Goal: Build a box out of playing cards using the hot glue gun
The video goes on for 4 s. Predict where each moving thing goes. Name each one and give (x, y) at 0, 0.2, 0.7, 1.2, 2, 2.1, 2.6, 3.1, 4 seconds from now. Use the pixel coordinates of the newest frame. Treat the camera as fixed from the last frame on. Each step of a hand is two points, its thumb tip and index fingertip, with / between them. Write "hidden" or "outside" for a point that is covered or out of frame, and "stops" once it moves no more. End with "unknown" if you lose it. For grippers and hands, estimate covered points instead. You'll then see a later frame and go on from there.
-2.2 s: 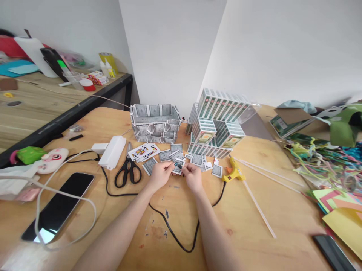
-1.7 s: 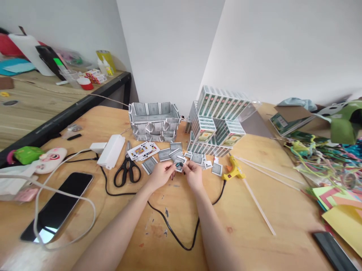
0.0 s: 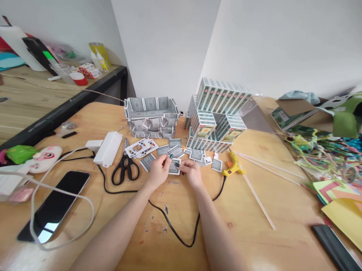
folded grey-backed playing card: (175, 166) (175, 167) (175, 167) (176, 166) (180, 162) (181, 161) (176, 158) (176, 162) (178, 165)
left hand: (170, 158)/(166, 167) (171, 158)/(166, 167) (172, 160)/(167, 168) (174, 158)/(168, 168) (178, 163)/(174, 173) (179, 164)/(175, 173) (168, 155)/(173, 155) (172, 159)/(173, 162) (175, 162)/(169, 170)
right hand: (177, 164)/(181, 171) (178, 164)/(181, 172) (177, 164)/(181, 172) (179, 163)/(183, 169) (182, 161)/(186, 167) (183, 160)/(187, 166) (186, 157)/(180, 156) (179, 158)/(181, 156) (181, 159)/(181, 164)

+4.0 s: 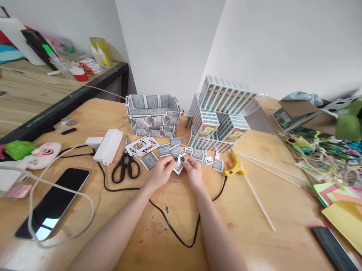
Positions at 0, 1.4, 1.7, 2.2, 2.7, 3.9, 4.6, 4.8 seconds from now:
folded grey-backed playing card: (179, 164) (172, 166) (174, 164) (178, 162) stops
left hand: (176, 161)/(170, 169) (171, 157)/(170, 162) (173, 157)/(173, 160) (175, 162)/(178, 161) (175, 166)/(179, 162) (172, 167)/(177, 163) (173, 162)/(177, 160) (174, 163)/(178, 160)
right hand: (182, 158)/(182, 163) (176, 166)/(174, 164) (177, 161)/(176, 161) (184, 161)/(180, 162) (186, 163)/(180, 160) (188, 162)/(182, 158) (184, 161)/(179, 161) (183, 162)/(179, 162)

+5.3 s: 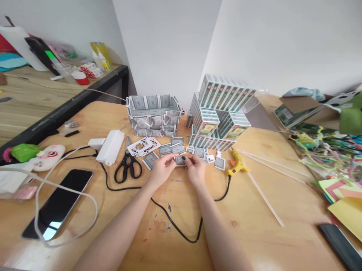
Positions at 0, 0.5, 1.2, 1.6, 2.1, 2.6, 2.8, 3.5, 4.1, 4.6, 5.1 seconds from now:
playing card with a court figure: (144, 145) (144, 145) (144, 145) (151, 144) (153, 145) (177, 158) (179, 151) (175, 156) (172, 155) (173, 158) (170, 162)
left hand: (174, 162)/(178, 156) (175, 158)/(172, 168) (149, 151)/(148, 144) (152, 151)/(150, 144) (148, 150)/(151, 145) (173, 162)/(182, 163) (173, 161)/(176, 149) (178, 165)/(173, 142) (176, 158)/(173, 146) (174, 156)/(175, 149) (171, 152)/(174, 151)
right hand: (185, 158)/(184, 160) (187, 155)/(185, 158) (184, 160)/(180, 159) (183, 160)/(179, 161) (183, 160)/(180, 160) (183, 156)/(180, 159) (183, 157)/(184, 156) (180, 160)/(177, 157) (173, 165)/(177, 159) (177, 160)/(177, 160) (173, 163)/(173, 164)

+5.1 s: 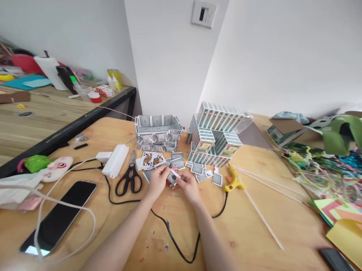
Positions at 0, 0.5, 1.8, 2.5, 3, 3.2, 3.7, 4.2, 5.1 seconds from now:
playing card with a court figure: (173, 176) (176, 169) (176, 174) (175, 174) (174, 173) stops
left hand: (173, 167)/(175, 166) (160, 164)/(160, 158) (175, 171)/(176, 167) (175, 171)/(176, 170) (175, 170)/(175, 170) (174, 170)/(174, 170) (173, 170)/(172, 171) (173, 170)/(172, 172) (169, 169)/(167, 177)
right hand: (174, 177)/(174, 179) (178, 175)/(177, 171) (178, 175)/(177, 174) (178, 174)/(176, 173) (177, 173)/(175, 173) (176, 173)/(175, 173) (176, 173)/(175, 174) (176, 173)/(175, 175) (174, 175)/(175, 177)

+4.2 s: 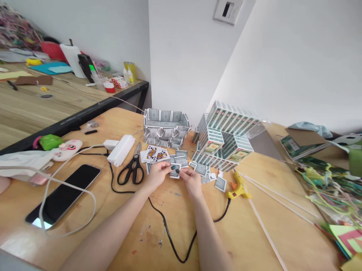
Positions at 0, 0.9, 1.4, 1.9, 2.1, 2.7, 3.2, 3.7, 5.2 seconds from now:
playing card with a court figure: (175, 170) (174, 172) (178, 168) (179, 168) (179, 167) (181, 165) (181, 165) (178, 164) (178, 165)
left hand: (176, 167)/(175, 169) (172, 165)/(169, 173) (176, 168)/(172, 176) (177, 168)/(172, 178) (178, 168)/(173, 180) (179, 168)/(177, 177) (178, 170)/(176, 170) stops

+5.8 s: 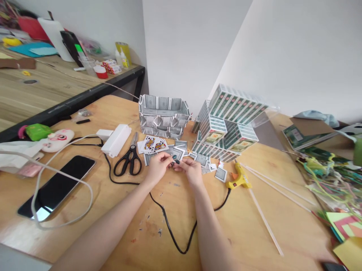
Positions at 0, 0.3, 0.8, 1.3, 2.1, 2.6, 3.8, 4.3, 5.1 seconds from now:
playing card with a court figure: (176, 155) (177, 155) (178, 157) (176, 155) (177, 155) (178, 155) (178, 156) (178, 156) (174, 162)
left hand: (173, 158)/(173, 161) (173, 156)/(174, 157) (173, 157)/(174, 160) (173, 156)/(173, 160) (173, 155)/(172, 160) (174, 158)/(167, 167) (177, 158)/(169, 169) (176, 158)/(169, 170) (173, 158)/(167, 167)

